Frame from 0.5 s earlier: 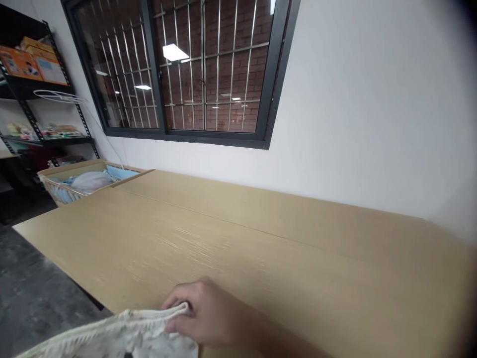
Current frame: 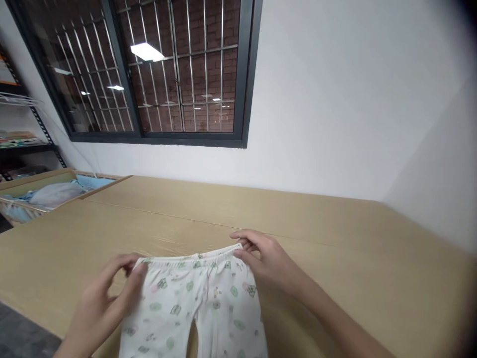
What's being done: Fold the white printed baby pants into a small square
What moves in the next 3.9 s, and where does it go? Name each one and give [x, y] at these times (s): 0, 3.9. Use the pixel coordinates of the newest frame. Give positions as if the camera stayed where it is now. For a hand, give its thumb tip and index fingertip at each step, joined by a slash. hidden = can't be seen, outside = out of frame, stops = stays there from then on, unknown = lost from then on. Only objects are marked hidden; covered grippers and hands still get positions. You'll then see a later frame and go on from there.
white printed baby pants: [195, 308] [191, 294]
right hand: [236, 248]/[230, 238] [208, 214]/[207, 210]

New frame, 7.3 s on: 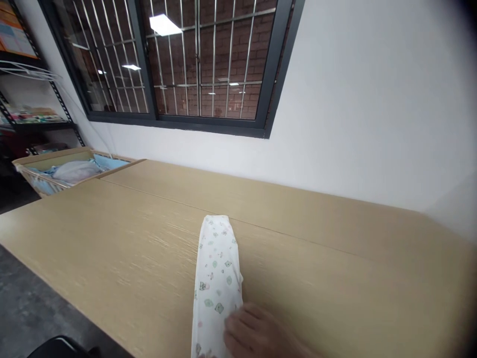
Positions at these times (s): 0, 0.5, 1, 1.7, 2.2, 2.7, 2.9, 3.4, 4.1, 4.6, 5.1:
white printed baby pants: [218, 288] hidden hidden [228, 275] [225, 268] [219, 272] [222, 277] [223, 275] [223, 270] [222, 256] [223, 246]

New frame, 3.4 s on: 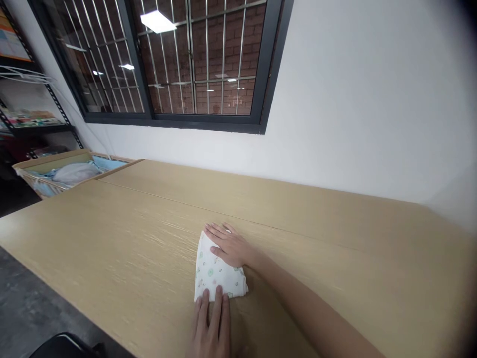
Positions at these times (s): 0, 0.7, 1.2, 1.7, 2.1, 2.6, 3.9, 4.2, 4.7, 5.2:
white printed baby pants: [218, 271] [217, 266] [216, 253] [218, 243] [205, 236] [218, 242] [221, 235] [226, 245] stops
left hand: [230, 332]/[226, 297] [198, 301]/[207, 296] [206, 283]/[207, 266] [204, 240]/[201, 232] [223, 251]/[217, 231] [221, 254]/[210, 231] [205, 241]/[210, 236] [214, 247]/[212, 232] [223, 270]/[227, 265] [233, 292]/[237, 268]
right hand: [211, 248]/[203, 231] [237, 309]/[226, 274] [236, 255]/[234, 262] [235, 238]/[235, 245] [220, 244]/[214, 225] [223, 245]/[220, 228] [232, 234]/[227, 225] [231, 226]/[235, 216] [220, 243]/[215, 228] [223, 258]/[213, 245]

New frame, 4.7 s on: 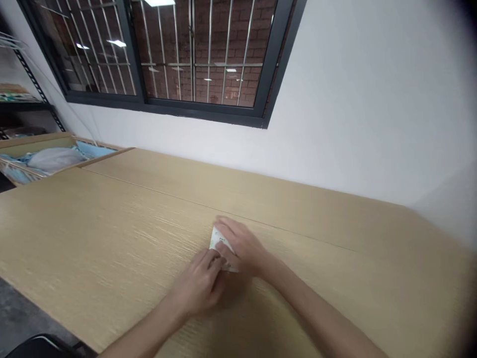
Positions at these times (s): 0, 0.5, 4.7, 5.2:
white printed baby pants: [220, 245] [221, 245] [212, 322] [220, 280]
left hand: [222, 272]/[226, 266] [232, 295]/[235, 270] unknown
right hand: [220, 243]/[214, 227] [222, 259]/[211, 244] [282, 243]/[270, 229] [256, 226]/[250, 226]

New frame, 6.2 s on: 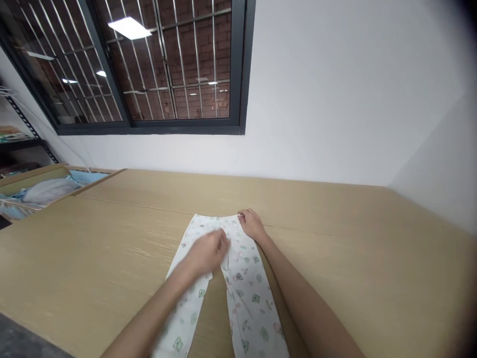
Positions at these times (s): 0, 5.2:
white printed baby pants: [222, 274] [200, 296]
left hand: [226, 242]/[225, 247] [177, 295]/[182, 297]
right hand: [241, 216]/[238, 215] [226, 314]/[216, 311]

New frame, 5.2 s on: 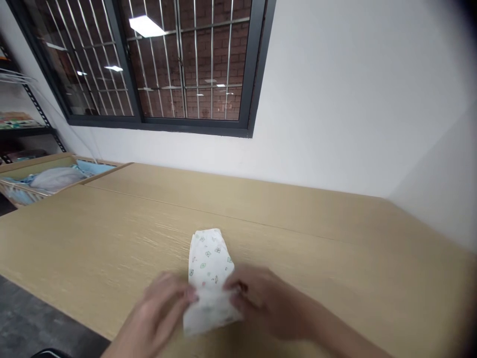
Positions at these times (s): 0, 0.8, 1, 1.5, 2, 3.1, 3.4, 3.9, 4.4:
white printed baby pants: [211, 279] [212, 259] [211, 247] [211, 251] [211, 267] [209, 251] [208, 245] [210, 240] [200, 235]
left hand: [190, 278]/[193, 281] [217, 287]/[214, 265] [222, 309]/[218, 289] [211, 316]/[211, 297] [209, 311]/[215, 284] [197, 269]/[198, 262] [196, 247]/[195, 251] [195, 234]/[193, 231] [226, 265]/[219, 235]
right hand: [235, 296]/[226, 293] [210, 233]/[206, 227] [178, 287]/[169, 264] [189, 295]/[177, 276] [197, 252]/[190, 236] [224, 256]/[225, 259] [221, 234]/[221, 241] [222, 230]/[223, 230] [212, 243]/[205, 228]

